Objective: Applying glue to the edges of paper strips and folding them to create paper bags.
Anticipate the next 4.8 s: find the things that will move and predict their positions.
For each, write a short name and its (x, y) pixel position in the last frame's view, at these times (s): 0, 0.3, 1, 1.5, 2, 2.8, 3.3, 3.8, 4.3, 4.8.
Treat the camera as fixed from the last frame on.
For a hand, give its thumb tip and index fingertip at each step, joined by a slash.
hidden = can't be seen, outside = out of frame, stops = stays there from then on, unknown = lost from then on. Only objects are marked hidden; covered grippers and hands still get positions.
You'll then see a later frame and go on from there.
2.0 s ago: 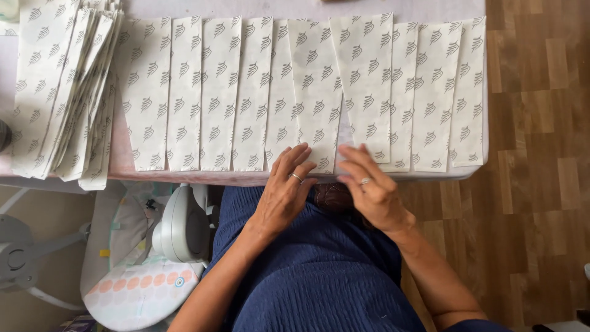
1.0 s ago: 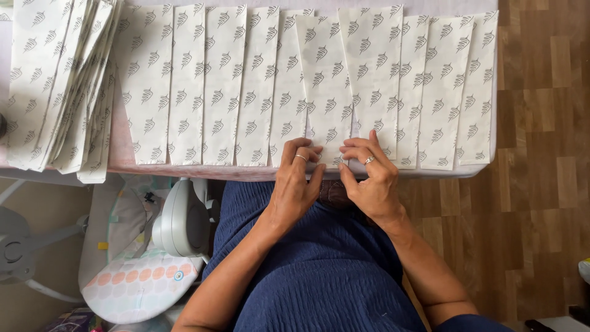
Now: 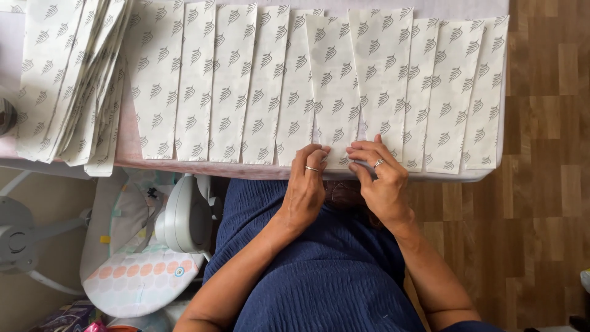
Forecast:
leaf-print paper bag: (297, 90) (297, 90) (294, 91) (296, 96) (293, 97) (294, 95) (294, 98) (303, 113) stops
leaf-print paper bag: (266, 85) (266, 85) (266, 85) (266, 85) (266, 85) (266, 85) (267, 86) (276, 86) stops
left hand: (327, 161)/(327, 153) (331, 162)/(326, 152) (286, 169)/(283, 159) (288, 166)/(286, 169) (288, 165)/(281, 160) (285, 159)/(285, 154) (276, 160)/(269, 142) (278, 171)/(274, 153) (263, 168)/(263, 170) (268, 160)/(262, 164)
right hand: (347, 161)/(349, 157) (346, 160)/(347, 157) (302, 168)/(299, 159) (311, 166)/(312, 166) (299, 162)/(309, 155) (298, 161)/(310, 153) (299, 162)/(294, 149) (285, 169)/(281, 156) (286, 166)/(286, 164) (283, 162)/(287, 160)

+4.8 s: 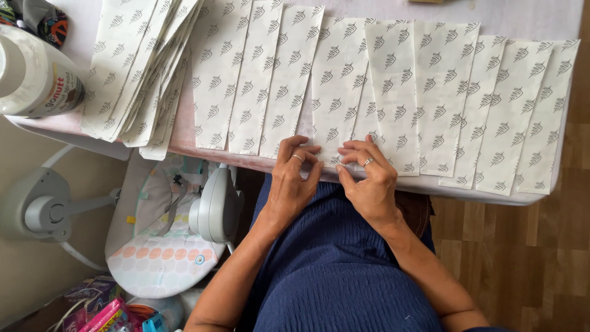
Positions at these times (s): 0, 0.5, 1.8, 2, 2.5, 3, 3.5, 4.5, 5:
left hand: (320, 160)/(314, 164) (312, 155)/(315, 153) (269, 162)/(268, 161) (267, 159)/(267, 162) (272, 154)/(263, 149) (285, 155)/(261, 144) (233, 158)/(225, 146) (230, 149)/(223, 153) (222, 151)/(217, 148)
right hand: (335, 164)/(342, 162) (338, 159)/(338, 153) (290, 166)/(291, 163) (291, 162)/(295, 162) (284, 154)/(290, 147) (291, 156)/(289, 147) (293, 155)/(291, 147) (248, 150)/(255, 155) (253, 153)/(253, 145)

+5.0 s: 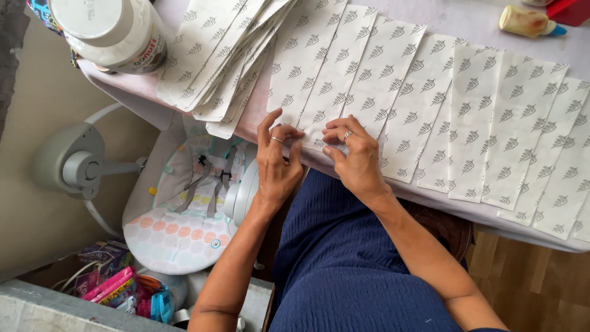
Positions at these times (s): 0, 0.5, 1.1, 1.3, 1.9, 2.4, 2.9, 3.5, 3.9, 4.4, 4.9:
leaf-print paper bag: (303, 61) (303, 61) (301, 65) (301, 66) (302, 66) (302, 66) (306, 64) (303, 65) (310, 59) (334, 45) hidden
stack of leaf-print paper bags: (553, 152) (553, 152) (553, 152) (553, 152) (553, 152) (553, 152) (553, 152) (553, 152) (553, 152) (521, 138) (414, 117)
left hand: (297, 141)/(296, 137) (298, 134)/(295, 127) (265, 135)/(264, 127) (264, 133)/(262, 133) (267, 126)/(260, 128) (266, 125)/(255, 112) (265, 121)/(260, 116) (266, 122)/(254, 114) (298, 105)/(304, 90) (370, 98)/(350, 50) (419, 94)/(369, 65)
right hand: (322, 149)/(326, 141) (323, 146)/(325, 139) (283, 141)/(286, 137) (283, 141)/(287, 139) (285, 134)/(292, 134) (285, 136)/(288, 128) (282, 134)/(289, 127) (288, 135)/(289, 128) (426, 134)/(481, 84) (556, 145)/outside (492, 142)/(547, 117)

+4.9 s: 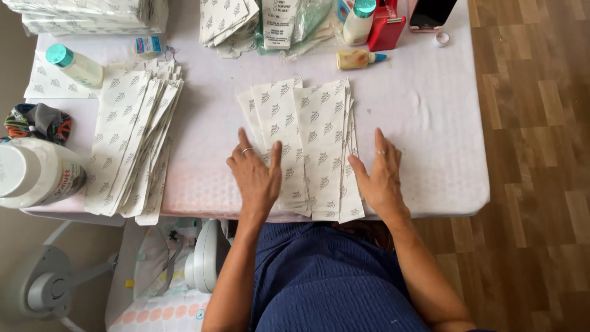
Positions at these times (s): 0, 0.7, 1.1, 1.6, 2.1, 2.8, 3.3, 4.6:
stack of leaf-print paper bags: (309, 149) (334, 139) (334, 139) (334, 139) (334, 139) (327, 141) (306, 137) (276, 149)
left hand: (279, 144)/(240, 132) (360, 240)/(364, 227) (352, 238)/(362, 221) (329, 230)/(334, 230) (338, 231)/(340, 231) (353, 239)/(350, 229) (362, 241)/(356, 237) (292, 157)/(274, 140)
right hand: (350, 159)/(378, 130) (384, 238)/(374, 232) (374, 240)/(370, 225) (398, 234)/(397, 237) (395, 173)/(396, 165) (360, 152)/(375, 136) (308, 163)/(334, 131) (315, 171)/(319, 145)

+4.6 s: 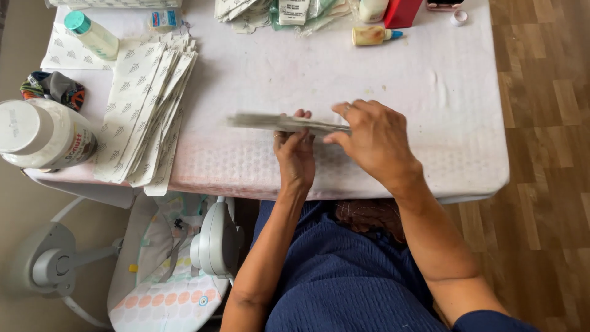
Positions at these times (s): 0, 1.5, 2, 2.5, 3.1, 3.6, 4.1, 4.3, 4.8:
stack of leaf-print paper bags: (290, 124) (326, 141) (330, 152) (330, 153) (327, 150) (330, 166) (376, 243) (331, 304) (362, 228)
left hand: (307, 129)/(289, 114) (294, 152)/(258, 113) (303, 156)/(273, 124) (304, 157)/(279, 129) (300, 152)/(279, 130) (292, 169)/(260, 127) (394, 251)/(352, 246) (382, 303)/(369, 295) (360, 217)/(353, 218)
right hand: (331, 140)/(337, 112) (376, 157)/(408, 114) (414, 140)/(410, 134) (419, 136)/(416, 134) (389, 157)/(409, 112) (404, 160)/(409, 149) (384, 240)/(388, 224) (394, 301)/(401, 268) (383, 210)/(377, 198)

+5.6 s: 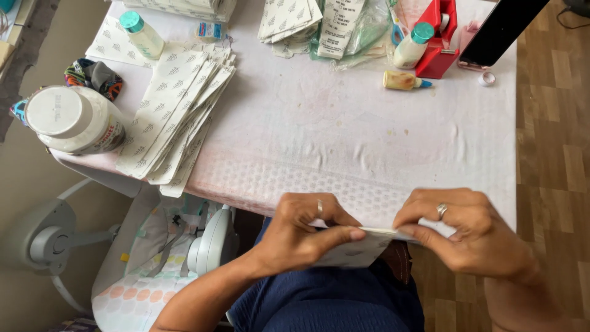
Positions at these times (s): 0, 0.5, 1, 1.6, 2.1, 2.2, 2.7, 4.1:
stack of leaf-print paper bags: (361, 247) (345, 168) outside hidden hidden hidden hidden hidden
bunch of leaf-print paper strips: (164, 111) (164, 111) (166, 95) (170, 102) (281, 120) (284, 121) (295, 132) (325, 140)
leaf-print paper strip: hidden hidden hidden hidden (301, 114) (308, 120) (401, 147) (398, 154)
left hand: (362, 233)/(355, 229) (277, 136)/(281, 141) (181, 119)/(154, 99) (184, 133)/(181, 107) (308, 156)/(296, 135) (309, 164)/(306, 142) (330, 184)/(342, 173) (380, 214)/(386, 212)
right hand: (400, 226)/(398, 226) (381, 109)/(372, 90) outside (330, 57)/(331, 46) (312, 161)/(308, 146) (309, 178)/(307, 162) (391, 202)/(392, 191) (403, 218)/(401, 215)

